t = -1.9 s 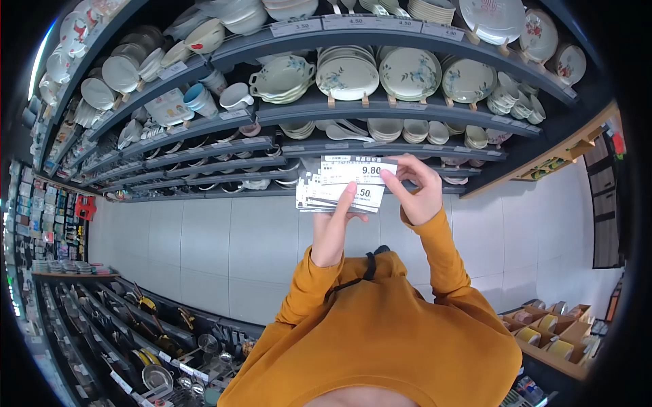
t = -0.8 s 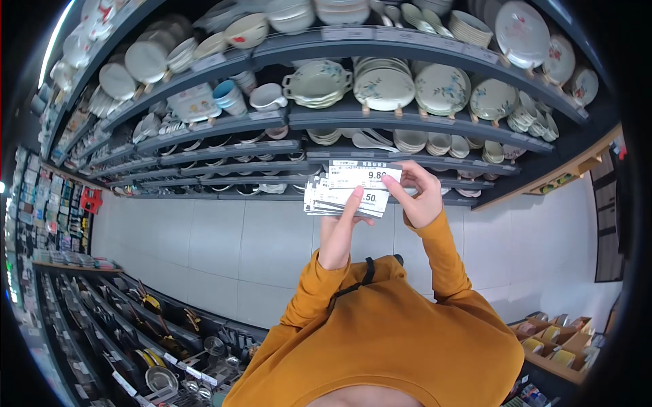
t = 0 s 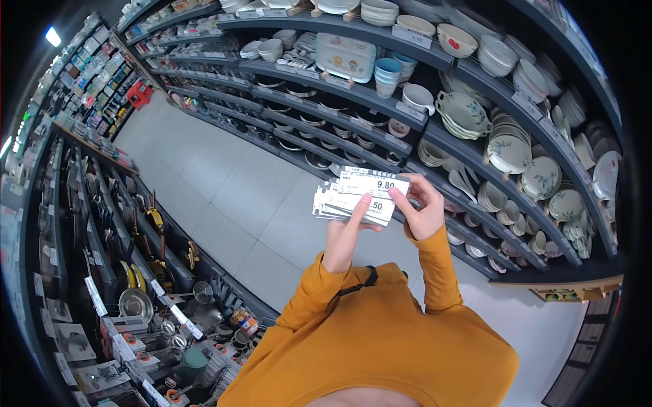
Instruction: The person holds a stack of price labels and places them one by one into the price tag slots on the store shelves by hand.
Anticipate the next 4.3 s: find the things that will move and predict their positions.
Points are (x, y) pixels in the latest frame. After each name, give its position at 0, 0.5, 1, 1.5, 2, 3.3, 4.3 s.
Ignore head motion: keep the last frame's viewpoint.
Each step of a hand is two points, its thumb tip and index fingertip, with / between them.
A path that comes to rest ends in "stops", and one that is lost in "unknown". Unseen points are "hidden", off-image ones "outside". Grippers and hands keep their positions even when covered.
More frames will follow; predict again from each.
stack of price labels: (350, 205) (335, 196) (314, 136) (292, 106) (236, 108) (179, 81) (144, 97)
9.80 price label: (374, 183) (355, 177) (334, 124) (307, 100) (255, 100) (193, 77) (153, 95)
38.50 price label: (361, 205) (342, 195) (320, 134) (296, 105) (240, 106) (181, 80) (145, 97)
left hand: (365, 197)/(370, 188) (345, 188)/(352, 182) (322, 127)/(326, 126) (299, 98)/(303, 98) (242, 100)/(249, 100) (180, 78)/(187, 77) (144, 95)/(149, 94)
right hand: (391, 193)/(394, 180) (371, 184)/(373, 172) (346, 122)/(347, 115) (315, 92)/(315, 87) (255, 93)/(258, 89) (186, 75)/(191, 68) (147, 97)/(152, 90)

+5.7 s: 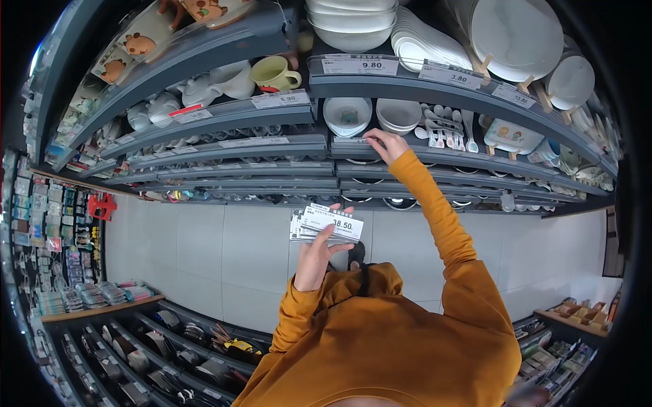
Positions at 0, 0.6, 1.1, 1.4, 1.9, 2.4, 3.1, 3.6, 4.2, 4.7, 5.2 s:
stack of price labels: (326, 226) (342, 220) (359, 239) (342, 271) (259, 337) (235, 356) (241, 362) (246, 367) (254, 372) (261, 380) hidden
38.50 price label: (333, 223) (358, 209) (378, 226) (363, 255) (290, 317) (263, 343) (259, 355) (262, 360) (270, 367) (283, 374) (291, 376)
24.00 price label: hidden hidden (369, 242) (352, 272) (264, 337) (240, 357) (246, 364) (252, 368) (259, 373) (266, 381) hidden
left hand: (331, 227)/(335, 207) (355, 215)/(356, 210) (376, 235)/(377, 226) (360, 268)/(364, 257) (265, 340)/(272, 327) (240, 360)/(245, 349) (246, 367)/(250, 353) (250, 372)/(255, 357) (258, 378)/(264, 362) (266, 384)/(272, 373) unknown
right hand: (370, 140)/(368, 137) (400, 197)/(391, 195) (407, 235)/(409, 232) (393, 261)/(397, 256) (310, 329)/(314, 317) (278, 354)/(282, 342) (276, 367)/(280, 357) (280, 371)/(283, 361) (289, 378)/(294, 369) (301, 383)/(306, 376) (310, 387)/(315, 379)

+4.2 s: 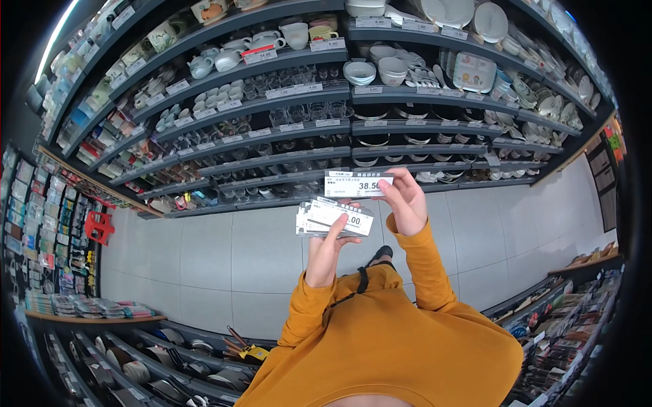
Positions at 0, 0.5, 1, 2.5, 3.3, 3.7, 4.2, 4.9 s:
stack of price labels: (334, 219) (345, 227) hidden (393, 231) (468, 203) (459, 207) (397, 195) (252, 178)
38.50 price label: (359, 184) (371, 193) (379, 197) (409, 200) (467, 189) (460, 192) (413, 169) (299, 77)
24.00 price label: (341, 218) (352, 226) hidden (399, 229) (473, 203) (464, 207) (402, 194) (257, 174)
left hand: (343, 217)/(345, 200) (354, 224)/(358, 210) unknown
right hand: (383, 185)/(384, 173) (396, 194)/(397, 185) (405, 199)/(406, 188) (436, 206)/(439, 199) (491, 190)/(492, 178) (481, 191)/(478, 182) (434, 166)/(432, 156) (312, 78)/(315, 73)

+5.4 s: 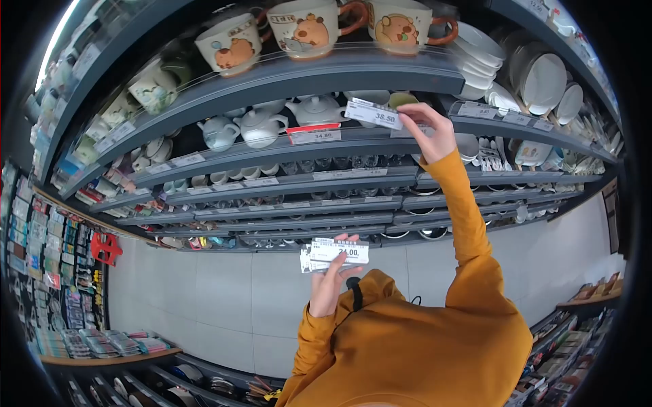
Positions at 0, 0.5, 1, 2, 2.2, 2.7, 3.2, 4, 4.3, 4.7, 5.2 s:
stack of price labels: (334, 254) (337, 224) (339, 222) (303, 248) (284, 267) (207, 336) (205, 335) (258, 300) (265, 292) (233, 253) (205, 237)
38.50 price label: (374, 114) (366, 104) (368, 123) (367, 133) stops
24.00 price label: (340, 250) (343, 225) (345, 223) (318, 235) (303, 252) (228, 313) (228, 310) (258, 253) (246, 217) (173, 110) (156, 97)
13.90 price label: hidden hidden hidden (311, 248) (290, 268) (211, 335) (209, 334) (263, 300) (270, 292) (238, 255) (209, 238)
left hand: (343, 253)/(343, 234) (345, 221)/(346, 206) (346, 219)/(348, 206) (317, 238)/(319, 231) (296, 259)/(299, 252) (211, 336)/(215, 324) (209, 337)/(213, 326) (264, 300)/(269, 289) (270, 292)/(276, 282) (238, 255)/(247, 245) (208, 238)/(217, 230)
right hand: (404, 119)/(401, 109) (395, 109)/(394, 101) (394, 122)/(389, 114) (341, 233)/(348, 232) (322, 254)/(329, 254) (231, 328)/(238, 326) (230, 325)/(233, 320) (265, 258)/(259, 245) (252, 218)/(245, 209) (172, 115)/(165, 107) (148, 93)/(146, 88)

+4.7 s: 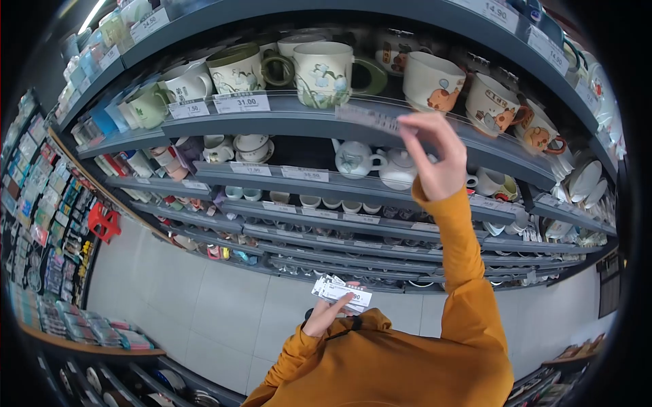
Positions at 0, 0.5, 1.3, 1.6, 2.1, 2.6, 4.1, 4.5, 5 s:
stack of price labels: (341, 292) (303, 268) (292, 273) (291, 283) (296, 296) (362, 356) (380, 395) (394, 395) (396, 385)
24.00 price label: (371, 120) (303, 83) (290, 84) (284, 100) (374, 176) stops
13.90 price label: (347, 295) (308, 270) (297, 275) (295, 285) (301, 299) (369, 358) (405, 384) (419, 381) (426, 372)
left hand: (352, 295)/(357, 285) (311, 271)/(319, 263) (299, 274)/(309, 267) (299, 285)/(307, 276) (303, 299)/(312, 288) (373, 359)/(379, 341) (396, 395)/(400, 386) (409, 396)/(412, 385) (410, 385)/(410, 374)
right hand: (407, 134)/(405, 120) (354, 81)/(351, 73) (340, 81)/(336, 73) (338, 94)/(334, 81) (325, 296)/(327, 292) (406, 352)/(411, 353) (414, 391)/(411, 389) (427, 385)/(424, 383) (433, 381)/(436, 376)

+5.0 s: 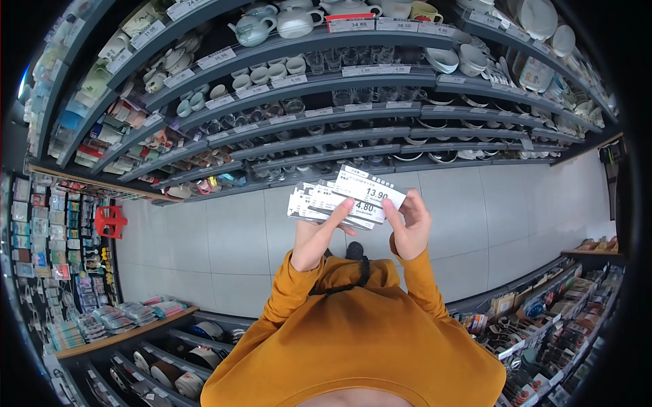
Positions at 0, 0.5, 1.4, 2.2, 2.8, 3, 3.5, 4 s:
stack of price labels: (332, 207) (320, 205) (316, 204) (321, 204) (322, 204) (324, 203) (332, 202) (330, 204)
13.90 price label: (370, 190) (365, 187) (355, 186) (362, 185) (363, 184) (363, 185) (372, 184) (371, 186)
left hand: (348, 204)/(348, 193) (333, 201)/(334, 194) (324, 202)/(325, 182) (330, 201)/(328, 182) (330, 202)/(329, 183) (333, 201)/(332, 182) (343, 201)/(340, 182) (341, 203)/(338, 185)
right hand: (384, 203)/(388, 196) (381, 201)/(385, 192) (368, 203)/(379, 177) (375, 201)/(384, 177) (378, 198)/(386, 175) (379, 199)/(386, 176) (387, 199)/(394, 177) (386, 202)/(394, 179)

